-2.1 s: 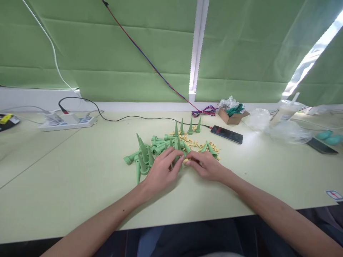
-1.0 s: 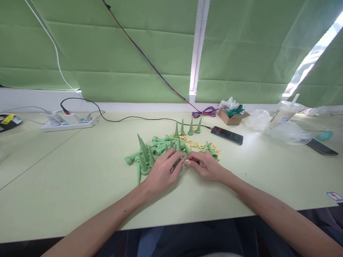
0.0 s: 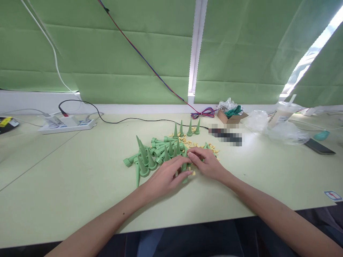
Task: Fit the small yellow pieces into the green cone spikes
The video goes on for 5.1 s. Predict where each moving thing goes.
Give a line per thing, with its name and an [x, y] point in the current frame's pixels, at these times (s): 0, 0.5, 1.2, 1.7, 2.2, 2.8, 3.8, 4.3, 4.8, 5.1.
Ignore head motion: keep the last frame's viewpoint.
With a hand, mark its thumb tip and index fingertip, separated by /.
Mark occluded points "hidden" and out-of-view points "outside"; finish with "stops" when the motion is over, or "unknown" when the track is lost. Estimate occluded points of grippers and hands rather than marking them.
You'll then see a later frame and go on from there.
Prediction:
green cone spike: [185, 170] [185, 173] [187, 170] [193, 168] [197, 157] [197, 132] hidden hidden hidden hidden
small yellow valve piece: [192, 173] [190, 174] [190, 176] [188, 170] [192, 158] hidden hidden hidden hidden hidden
green cone spike: hidden hidden hidden hidden hidden hidden hidden [184, 146] [194, 147] [194, 151]
left hand: [190, 172]/[194, 165] [193, 180]/[195, 173] [193, 183]/[196, 171] [191, 176]/[192, 162] [187, 175]/[190, 169] [187, 176]/[191, 170] [188, 178]/[192, 174] [188, 177]/[192, 174] [187, 174]/[188, 172] [185, 164]/[183, 165]
right hand: [189, 154]/[188, 160] [189, 155]/[191, 162] [190, 153]/[194, 159] [193, 149]/[198, 156] [197, 149]/[195, 151] [199, 123]/[199, 125] [188, 138]/[187, 138] [185, 150]/[182, 143] [190, 139]/[190, 134] [189, 140]/[193, 141]

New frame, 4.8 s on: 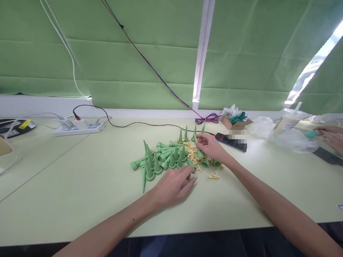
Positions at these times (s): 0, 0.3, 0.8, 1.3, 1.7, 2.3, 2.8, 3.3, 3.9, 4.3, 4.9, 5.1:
green cone spike: [199, 151] [200, 156] [191, 166] [189, 167] [188, 167] [185, 170] [188, 170] [189, 169] [185, 167] [179, 160] [174, 157] [174, 157]
small yellow valve piece: hidden hidden hidden hidden hidden hidden hidden hidden [195, 145] [197, 143] [184, 158] [183, 160]
left hand: [193, 179]/[194, 177] [190, 168]/[189, 170] [191, 166]/[184, 166] [191, 171]/[188, 163] [191, 175]/[187, 171] [190, 176]/[189, 174] [191, 176]/[190, 175] [192, 175]/[190, 177] [190, 169]/[188, 174] [184, 159]/[180, 170] [176, 152]/[177, 159] [177, 152]/[177, 160]
right hand: [195, 143]/[195, 139] [195, 145]/[199, 146] [189, 156]/[188, 153] [198, 144]/[195, 143] [200, 147]/[196, 147] [197, 152]/[195, 150] [197, 152]/[194, 150] [197, 152]/[194, 151] [198, 149]/[194, 147] [199, 143]/[194, 142] [188, 161]/[182, 157] [187, 162]/[181, 158]

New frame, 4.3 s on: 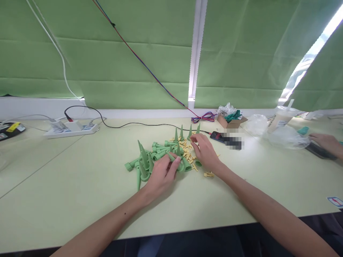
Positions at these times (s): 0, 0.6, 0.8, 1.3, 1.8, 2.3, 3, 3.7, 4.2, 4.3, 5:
small yellow valve piece: [192, 142] [178, 158] [177, 160] [178, 161] [179, 162] [179, 163] [179, 163] [177, 164] [181, 160] stops
left hand: [178, 159]/[175, 170] [170, 152]/[172, 159] [171, 153]/[172, 160] [173, 155]/[173, 162] [175, 157]/[172, 167] [174, 156]/[173, 164] [174, 156]/[173, 162] [170, 154]/[175, 161] [168, 156]/[177, 155] [166, 154]/[172, 157] [174, 153]/[174, 178]
right hand: [194, 143]/[190, 141] [183, 160]/[177, 157] [182, 162]/[175, 158] [181, 162]/[177, 161] [180, 162]/[181, 163] [180, 161]/[180, 165] [180, 164]/[177, 163] [180, 165]/[179, 167] [183, 162]/[181, 166] [183, 161]/[182, 166] [186, 157]/[184, 163]

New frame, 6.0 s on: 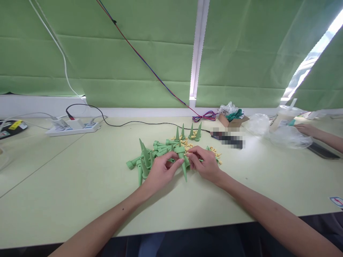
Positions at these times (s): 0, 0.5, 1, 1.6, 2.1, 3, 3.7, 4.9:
left hand: [184, 160]/[179, 165] [186, 165]/[180, 168] [185, 164]/[180, 168] [181, 154]/[180, 176] [182, 156]/[180, 169] [181, 162]/[180, 159] [182, 156]/[180, 173] [185, 162]/[177, 169]
right hand: [188, 154]/[188, 158] [192, 153]/[199, 163] [192, 154]/[201, 166] [192, 159]/[193, 166] [190, 162]/[196, 169] [191, 155]/[199, 166] [190, 158]/[194, 167] [190, 156]/[194, 164]

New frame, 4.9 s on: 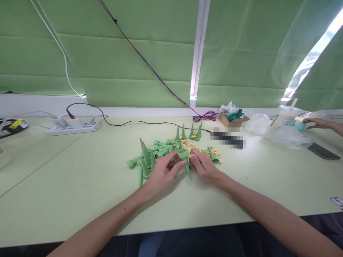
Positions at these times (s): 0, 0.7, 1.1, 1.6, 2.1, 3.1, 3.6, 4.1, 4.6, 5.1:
left hand: [186, 162]/[178, 168] [182, 162]/[187, 159] [180, 163]/[187, 152] [180, 153]/[180, 167] [182, 154]/[183, 167] [184, 160]/[181, 165] [183, 162]/[182, 169] [181, 158]/[180, 152] [182, 156]/[182, 171] [184, 159]/[180, 172]

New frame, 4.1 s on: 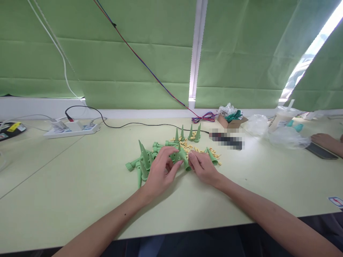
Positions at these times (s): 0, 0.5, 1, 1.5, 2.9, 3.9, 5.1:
green cone spike: [182, 157] [183, 163] [184, 165] [185, 167] [184, 165] [182, 158] [187, 167]
left hand: [179, 160]/[179, 154] [181, 158]/[181, 173] [183, 161]/[179, 174] [185, 165]/[179, 171] [183, 158]/[182, 173] [182, 164]/[178, 172] [185, 163]/[181, 172]

